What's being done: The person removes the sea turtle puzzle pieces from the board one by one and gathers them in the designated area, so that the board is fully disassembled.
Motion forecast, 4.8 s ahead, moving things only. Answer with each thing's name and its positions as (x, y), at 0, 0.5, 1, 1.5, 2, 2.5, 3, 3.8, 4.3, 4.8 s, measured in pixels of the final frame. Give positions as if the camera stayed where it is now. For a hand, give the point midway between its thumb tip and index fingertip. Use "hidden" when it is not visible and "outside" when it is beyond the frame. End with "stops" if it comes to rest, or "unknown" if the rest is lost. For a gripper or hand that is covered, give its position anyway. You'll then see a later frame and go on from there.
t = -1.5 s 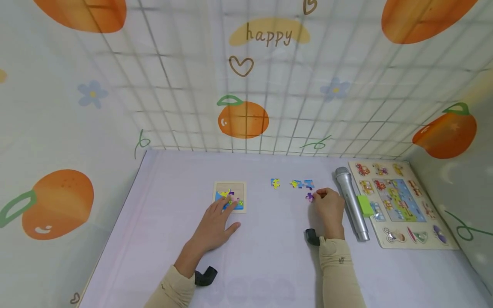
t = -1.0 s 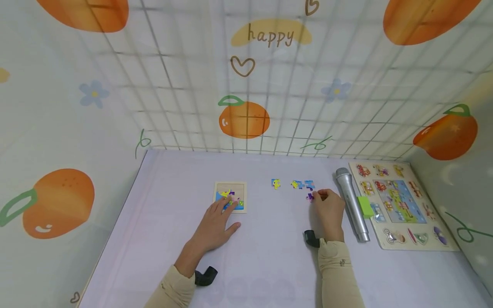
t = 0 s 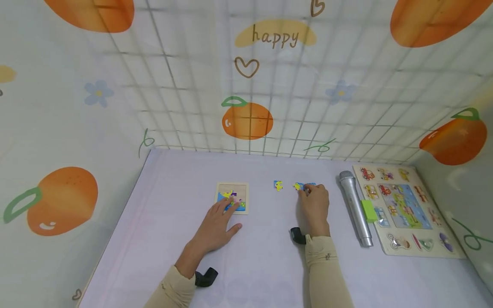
yellow, green and purple puzzle piece: (232, 197) (232, 197) (232, 197) (232, 197) (232, 197) (232, 197) (232, 197) (230, 196) (236, 196) (243, 196)
right hand: (301, 188) (298, 186) (296, 186) (292, 184) (255, 189) (238, 192) (236, 194) (232, 192) (238, 191) (245, 192)

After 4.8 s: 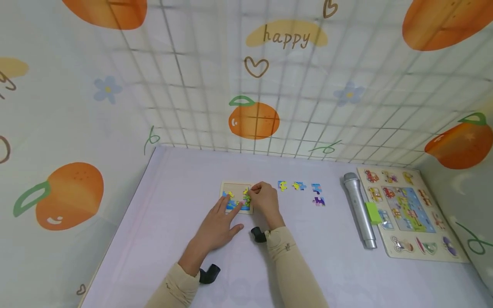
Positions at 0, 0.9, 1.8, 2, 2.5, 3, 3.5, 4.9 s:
yellow, green and purple puzzle piece: (247, 195) (268, 200) (290, 202) (293, 201) (299, 200) stops
right hand: (249, 191) (269, 197) (291, 199) (294, 198) (302, 196) (303, 195) (299, 197) (295, 196)

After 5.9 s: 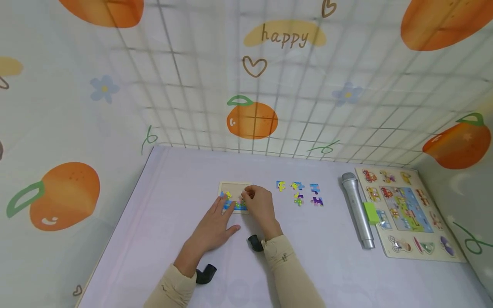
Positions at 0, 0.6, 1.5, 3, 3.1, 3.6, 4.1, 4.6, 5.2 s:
blue and yellow puzzle piece: (226, 195) (226, 195) (225, 195) (238, 195) (238, 195) (248, 194) (251, 194) (258, 199) (271, 208)
right hand: (242, 192) (231, 190) (228, 193) (239, 190) (240, 191) (251, 190) (253, 191) (259, 196) (272, 206)

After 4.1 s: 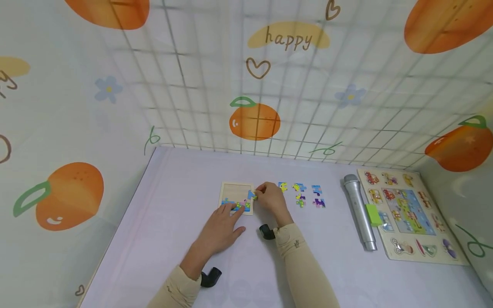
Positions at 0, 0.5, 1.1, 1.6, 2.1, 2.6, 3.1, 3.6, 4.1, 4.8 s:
blue and yellow puzzle piece: (253, 195) (260, 200) (273, 209) (285, 214) (286, 209) (284, 201) stops
right hand: (255, 192) (261, 197) (274, 207) (287, 211) (287, 207) (285, 198) (285, 196) (281, 199) (280, 199) (254, 203)

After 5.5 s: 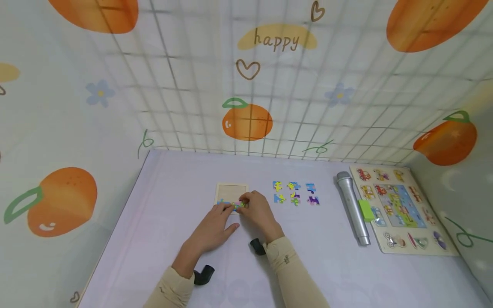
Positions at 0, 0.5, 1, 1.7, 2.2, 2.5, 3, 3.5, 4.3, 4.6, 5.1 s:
blue, green and pink corner puzzle piece: (242, 205) (242, 206) (242, 204) (245, 207) (252, 209) (257, 212) (272, 214) (298, 215) (317, 214) stops
right hand: (237, 205) (237, 205) (236, 203) (242, 199) (251, 203) (255, 206) (269, 208) (294, 209) (316, 209) stops

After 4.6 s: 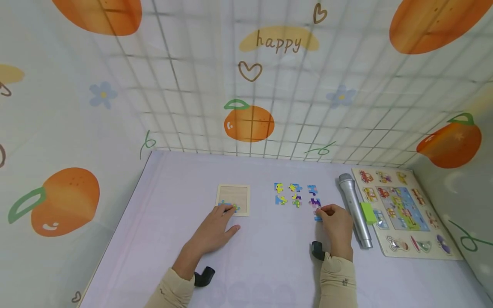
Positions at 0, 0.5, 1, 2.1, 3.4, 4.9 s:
blue and green edge puzzle piece: (234, 208) (234, 208) (234, 208) (234, 208) (232, 207) (246, 210)
right hand: (317, 211) (316, 213) (314, 214) (283, 204) (232, 206) (246, 205)

